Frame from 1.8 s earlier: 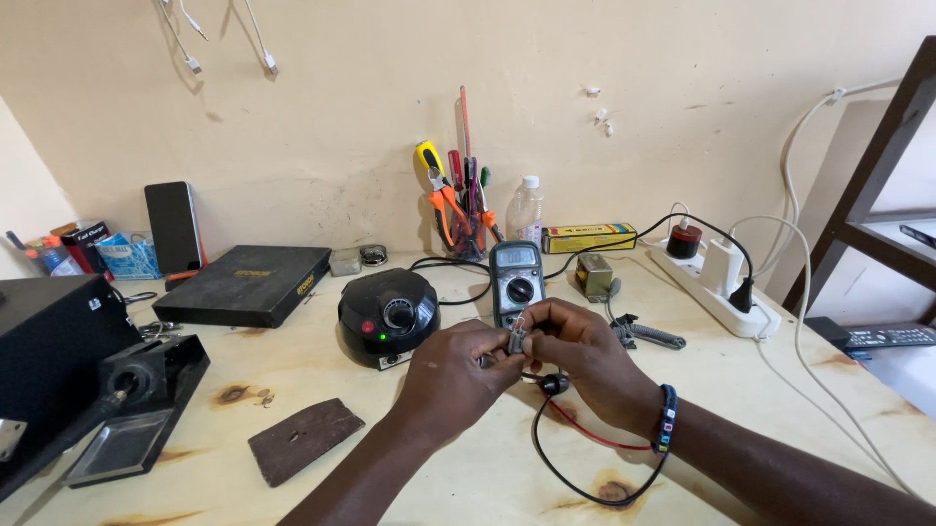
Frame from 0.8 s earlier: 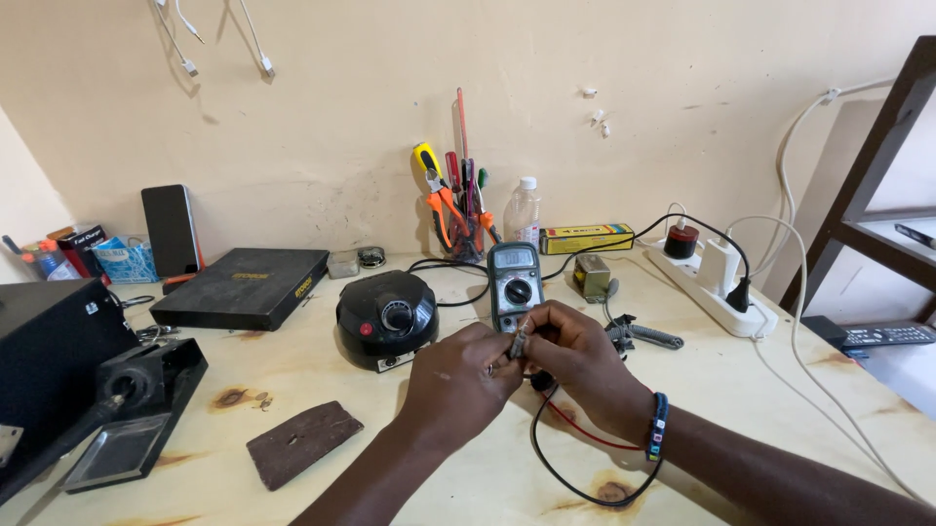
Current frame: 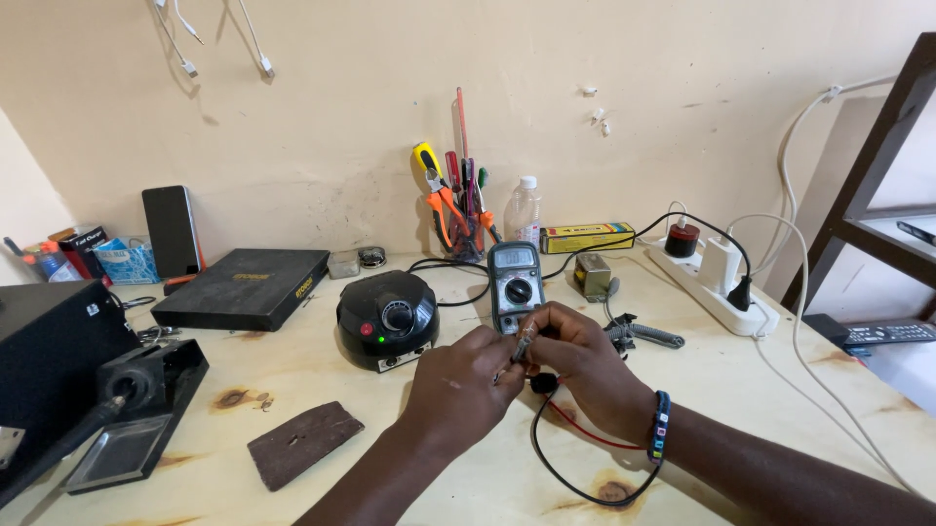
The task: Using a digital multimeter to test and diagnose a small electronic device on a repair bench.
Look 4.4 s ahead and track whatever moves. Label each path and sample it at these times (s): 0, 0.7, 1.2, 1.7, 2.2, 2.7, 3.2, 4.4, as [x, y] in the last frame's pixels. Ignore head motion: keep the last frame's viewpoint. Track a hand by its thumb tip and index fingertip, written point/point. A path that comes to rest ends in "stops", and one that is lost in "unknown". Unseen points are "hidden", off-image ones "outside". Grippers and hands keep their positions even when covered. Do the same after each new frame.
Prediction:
small silver cylindrical motor: [499, 374] [510, 344] [507, 345] [469, 329] [462, 318] [466, 321] [465, 309] [480, 322]
small flat grey metal tool: [524, 340] hidden hidden [506, 323] [522, 318] [503, 348] [508, 343] [502, 348]
left hand: [519, 367]/[519, 351] [510, 356]/[510, 357] [510, 359]/[505, 366] [500, 344]/[490, 313] [482, 332]/[484, 308] [475, 344]/[484, 292] [480, 344]/[479, 288] [499, 340]/[495, 294]
right hand: [524, 350]/[526, 346] [524, 347]/[516, 338] [529, 345]/[515, 336] [531, 348]/[511, 324] [531, 336]/[530, 337] [517, 364]/[525, 355] [520, 362]/[529, 351] [509, 352]/[505, 352]

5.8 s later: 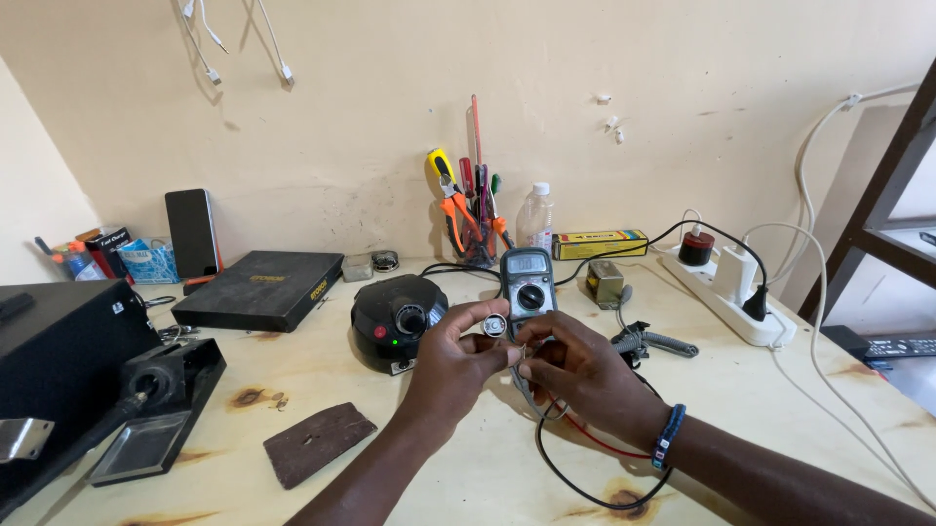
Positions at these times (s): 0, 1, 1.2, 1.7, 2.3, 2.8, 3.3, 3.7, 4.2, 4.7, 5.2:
small silver cylindrical motor: [494, 326] [481, 300] [486, 296] [502, 318] [507, 335] stops
small flat grey metal tool: [522, 383] [522, 359] [520, 359] [517, 360] [518, 364] [518, 363] [517, 368] [521, 374] stops
left hand: [516, 355]/[511, 304] [486, 315]/[489, 289] [490, 313]/[494, 291] [482, 330]/[503, 295] [494, 337]/[521, 313] [516, 342]/[524, 316] [512, 349]/[522, 318] stops
right hand: [521, 365]/[517, 348] [519, 378]/[531, 356] [518, 378]/[526, 355] [520, 371]/[515, 358] [519, 374]/[521, 374] [520, 376]/[518, 372] [525, 367]/[514, 355] [525, 372]/[508, 342] [547, 362]/[510, 339] [551, 349]/[524, 335] [555, 350]/[528, 331]

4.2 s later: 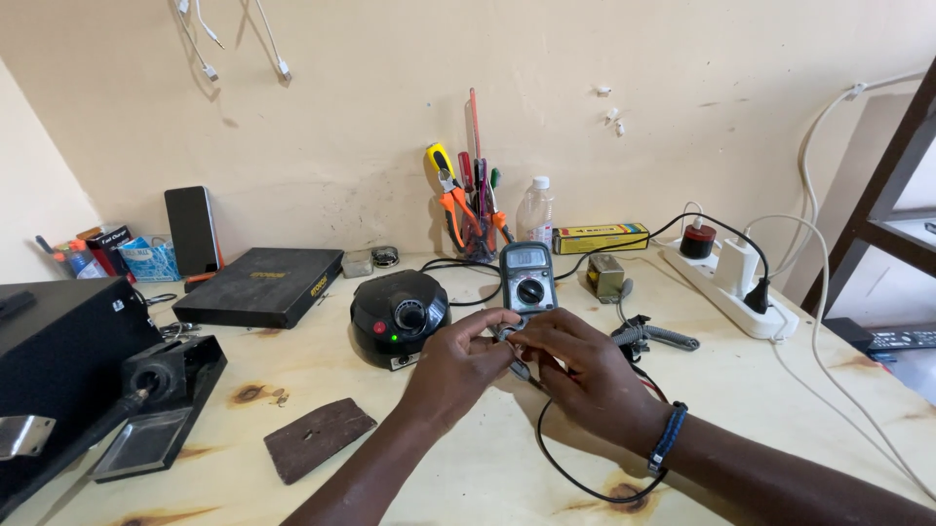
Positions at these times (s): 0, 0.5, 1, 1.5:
right hand: [546, 357]/[508, 334] [550, 344]/[522, 330] [554, 345]/[527, 326] [539, 362]/[512, 342]

